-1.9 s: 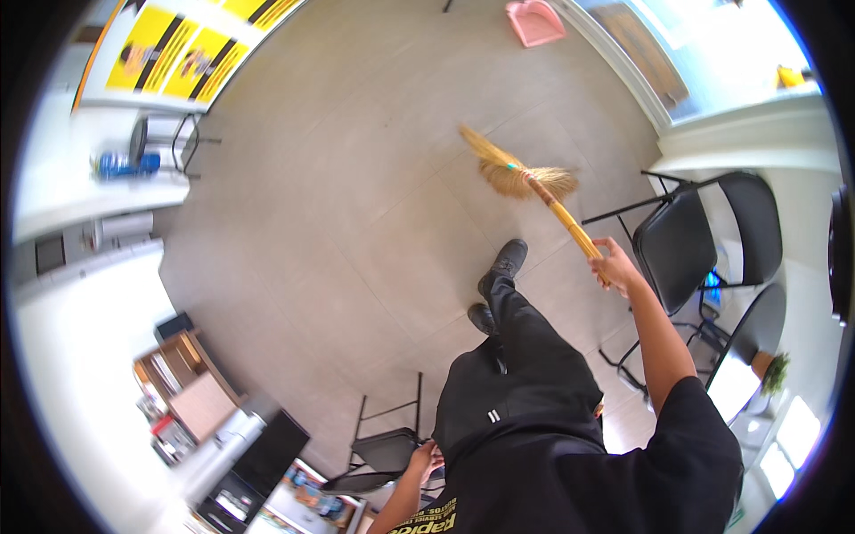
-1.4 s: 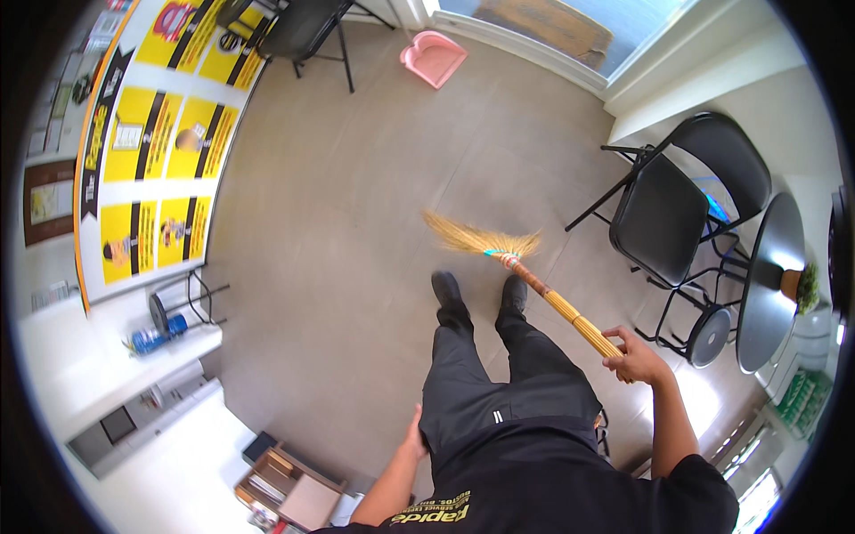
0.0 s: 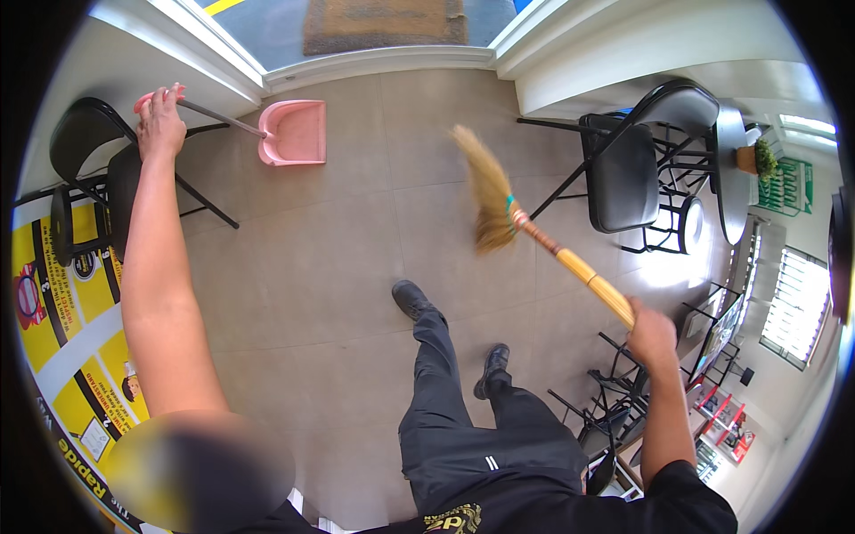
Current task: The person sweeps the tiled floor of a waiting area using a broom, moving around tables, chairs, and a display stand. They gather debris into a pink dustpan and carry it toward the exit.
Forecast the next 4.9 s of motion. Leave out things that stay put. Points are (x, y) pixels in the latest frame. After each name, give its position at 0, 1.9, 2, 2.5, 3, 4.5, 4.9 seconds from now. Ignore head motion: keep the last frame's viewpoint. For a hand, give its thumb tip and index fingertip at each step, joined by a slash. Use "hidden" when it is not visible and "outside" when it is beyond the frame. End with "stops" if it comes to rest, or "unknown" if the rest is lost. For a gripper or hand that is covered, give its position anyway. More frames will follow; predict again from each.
straw broom with yellow handle: (524, 223) (483, 320) (449, 330) (324, 373) (411, 397) (329, 475) (283, 397)
pink long-handled dustpan: (289, 132) (309, 389) (310, 387) (313, 390) (316, 394) (296, 469) (310, 473)
left hand: (163, 119)/(171, 86) (333, 512)/(327, 507) (330, 514)/(325, 508) (326, 508)/(322, 502) (332, 505)/(328, 500) outside outside
right hand: (635, 323)/(630, 303) (536, 363)/(540, 354) (489, 368)/(494, 363) (402, 420)/(405, 401) (483, 460)/(488, 448) (377, 473)/(380, 476) (304, 379)/(307, 384)

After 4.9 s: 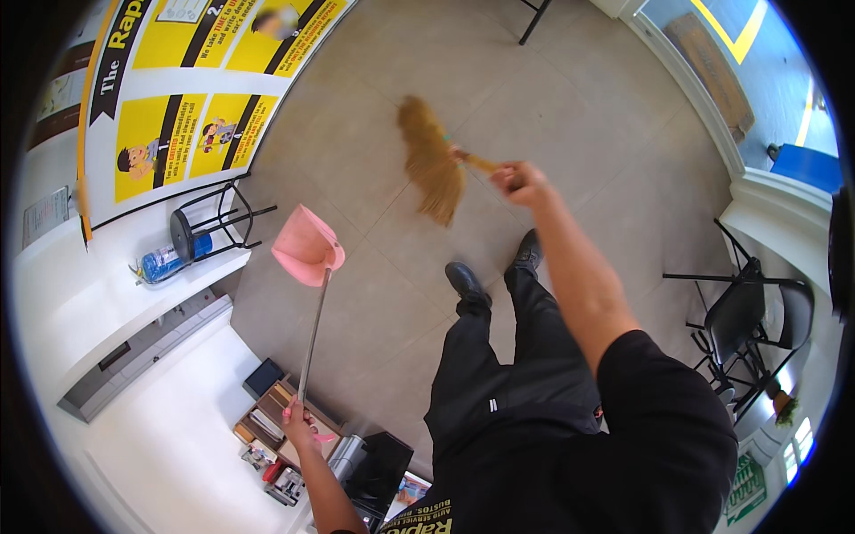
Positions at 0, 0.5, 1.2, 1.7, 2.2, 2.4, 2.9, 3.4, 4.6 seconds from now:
straw broom with yellow handle: (457, 155) (530, 107) (285, 189) (380, 106) (306, 108) (252, 151) (239, 170) (346, 52) outside
pink long-handled dustpan: (310, 248) (330, 238) (269, 255) (281, 260) (301, 269) (296, 264) (308, 252) (304, 231) (330, 121)
left hand: (297, 399)/(295, 395) (314, 347)/(315, 355) (285, 345)/(286, 344) (299, 353)/(301, 352) (314, 340)/(316, 341) (314, 335)/(318, 336) (311, 340)/(317, 341) (297, 323)/(300, 321) (244, 212)/(247, 217)
right hand: (500, 166)/(498, 171) (608, 176)/(594, 181) (329, 219)/(327, 224) (435, 114)/(439, 122) (348, 92)/(364, 96) (273, 118)/(289, 116) (253, 147)/(259, 150) (390, 41)/(392, 50) (438, 3)/(444, 1)

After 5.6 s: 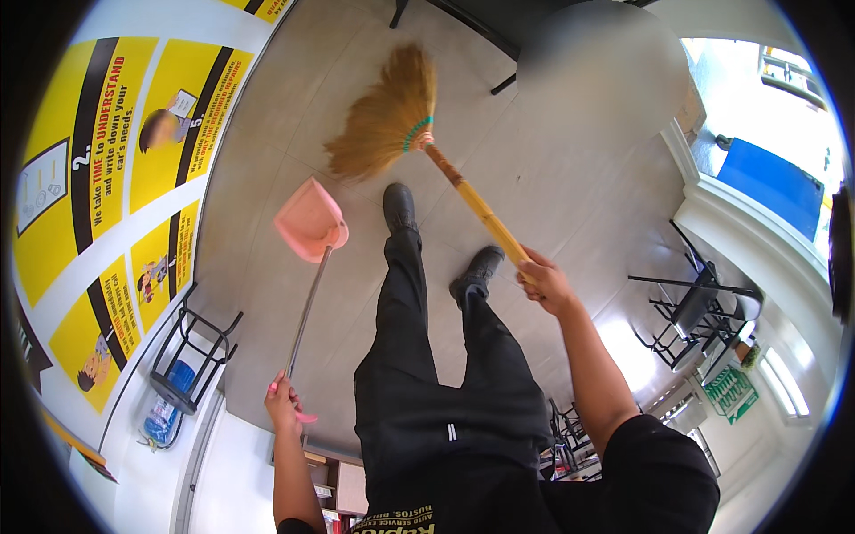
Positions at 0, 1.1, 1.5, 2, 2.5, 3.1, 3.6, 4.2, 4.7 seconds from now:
straw broom with yellow handle: (432, 148) (512, 106) (499, 82) (484, 106) (525, 218) (629, 211) (642, 114) (659, 202) (680, 201)
pink long-handled dustpan: (313, 223) (343, 228) (373, 230) (346, 240) (359, 245) (388, 263) (429, 273) (539, 238) (555, 252)
left hand: (284, 381)/(283, 374) (278, 373)/(275, 364) (284, 374)/(281, 364) (280, 371)/(276, 362) (313, 383)/(306, 374) (345, 404)/(338, 394) (402, 429)/(391, 420) (493, 410)/(478, 400) (491, 356)/(480, 343)
right hand: (522, 263)/(516, 248) (523, 214)/(515, 209) (490, 194)/(486, 186) (465, 201)/(457, 195) (564, 304)/(558, 296) (684, 320)/(679, 305) (652, 192)/(645, 192) (674, 281)/(665, 275) (671, 277)/(665, 279)

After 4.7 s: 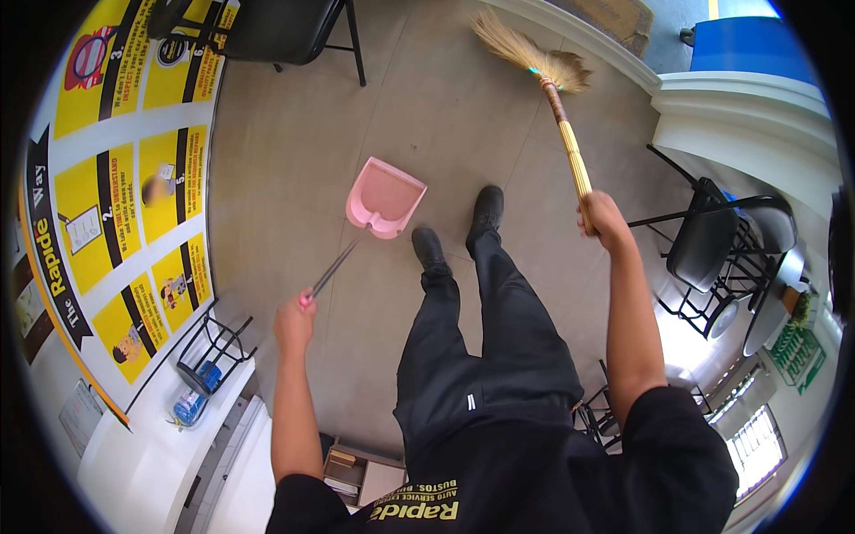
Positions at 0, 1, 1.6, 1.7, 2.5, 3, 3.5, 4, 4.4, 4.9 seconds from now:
straw broom with yellow handle: (550, 91) (432, 231) (487, 206) (468, 221) (516, 229) (437, 261) (451, 235) (442, 232) (418, 271) (497, 281)
pink long-handled dustpan: (385, 200) (370, 219) (360, 223) (358, 222) (349, 233) (343, 240) (341, 245) (335, 254) (336, 261) (348, 271)
left hand: (312, 301)/(308, 291) (336, 236)/(332, 226) (324, 255)/(319, 252) (328, 254)/(322, 251) (308, 277)/(303, 276) (323, 274)/(317, 275) (308, 285)/(303, 285) (310, 286)/(307, 287) (314, 289)/(310, 287) (300, 296)/(294, 293)
right hand: (584, 194)/(580, 201) (492, 348)/(494, 339) (488, 296)/(508, 279) (471, 309)/(491, 290) (537, 340)/(556, 317) (456, 344)/(475, 319) (523, 356)/(536, 327) (469, 317)/(479, 288) (482, 364)/(492, 337) (484, 353)/(504, 334)

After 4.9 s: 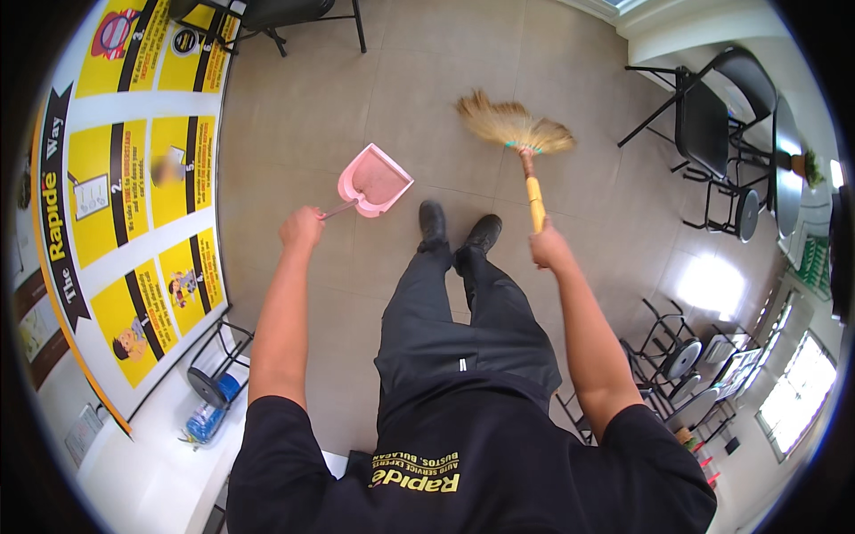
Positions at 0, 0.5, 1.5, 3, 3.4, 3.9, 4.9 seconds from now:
straw broom with yellow handle: (526, 158) (410, 209) (391, 225) (326, 212) (358, 202) (306, 200) (326, 166)
pink long-handled dustpan: (373, 183) (342, 184) (340, 193) (285, 140) (279, 127) (272, 125) (243, 21)
left hand: (321, 216)/(315, 217) (318, 196)/(314, 192) (307, 197)/(302, 194) (245, 140)/(243, 138) (251, 124)/(247, 122) (254, 126)/(254, 127) (98, 167)/(105, 152)
right hand: (534, 241)/(548, 221) (438, 295)/(454, 272) (416, 314)/(431, 296) (303, 324)/(324, 317) (317, 243)/(333, 242) (294, 288)/(315, 281) (326, 193)/(323, 198)

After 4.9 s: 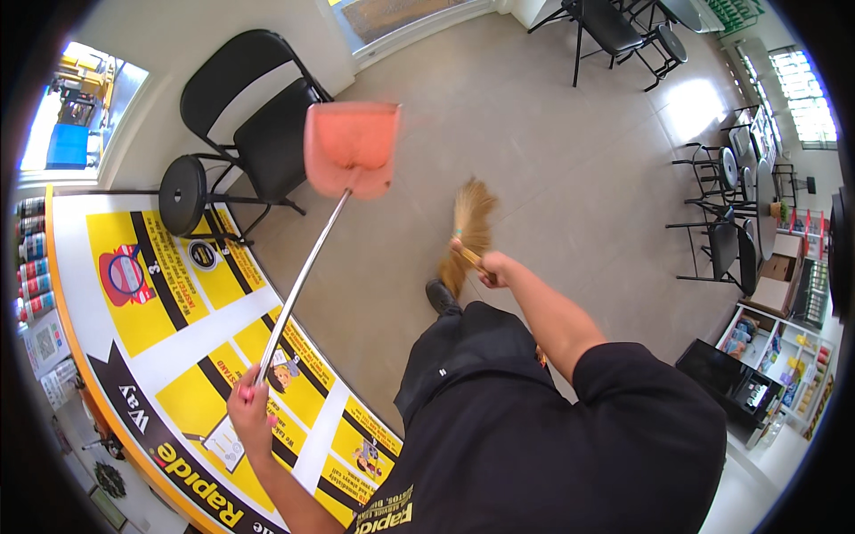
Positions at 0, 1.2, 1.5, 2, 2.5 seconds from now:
straw broom with yellow handle: (460, 246) (494, 129) (435, 53) (455, 20) (527, 47)
pink long-handled dustpan: (351, 155) (366, 65) (351, 54) (370, 42) (386, 56)
left hand: (264, 384)/(258, 367) (280, 229)/(278, 222) (245, 188)/(245, 187) (278, 138)/(277, 139) (352, 103)/(346, 106)
right hand: (476, 263)/(478, 267) (519, 168)/(521, 170) (434, 73)/(438, 73) (503, 67)/(509, 69) (564, 86)/(567, 89)

